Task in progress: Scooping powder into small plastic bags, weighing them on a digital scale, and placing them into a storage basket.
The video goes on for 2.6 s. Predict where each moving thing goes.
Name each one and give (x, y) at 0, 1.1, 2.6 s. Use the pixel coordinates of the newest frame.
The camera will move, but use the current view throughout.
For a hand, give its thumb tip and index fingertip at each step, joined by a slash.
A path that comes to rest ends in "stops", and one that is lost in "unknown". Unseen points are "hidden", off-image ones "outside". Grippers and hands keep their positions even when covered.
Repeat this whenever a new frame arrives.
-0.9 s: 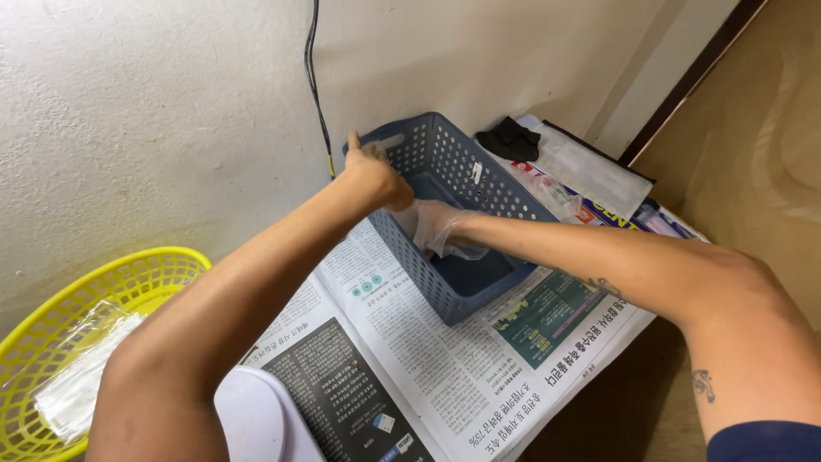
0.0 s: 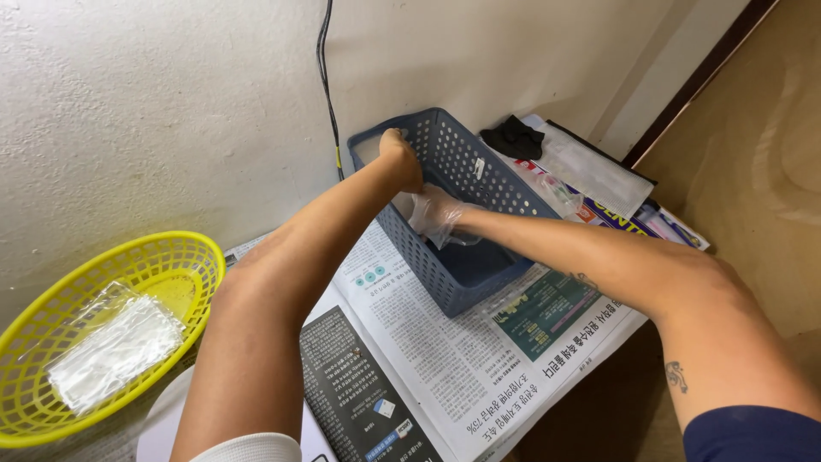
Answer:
small plastic bag of powder: (395, 190) (387, 172) hidden
left hand: (420, 181)/(411, 163) (348, 165)/(360, 150) (183, 264)/(200, 259)
right hand: (402, 233)/(404, 208) (397, 216)/(396, 183) (251, 228)/(209, 213)

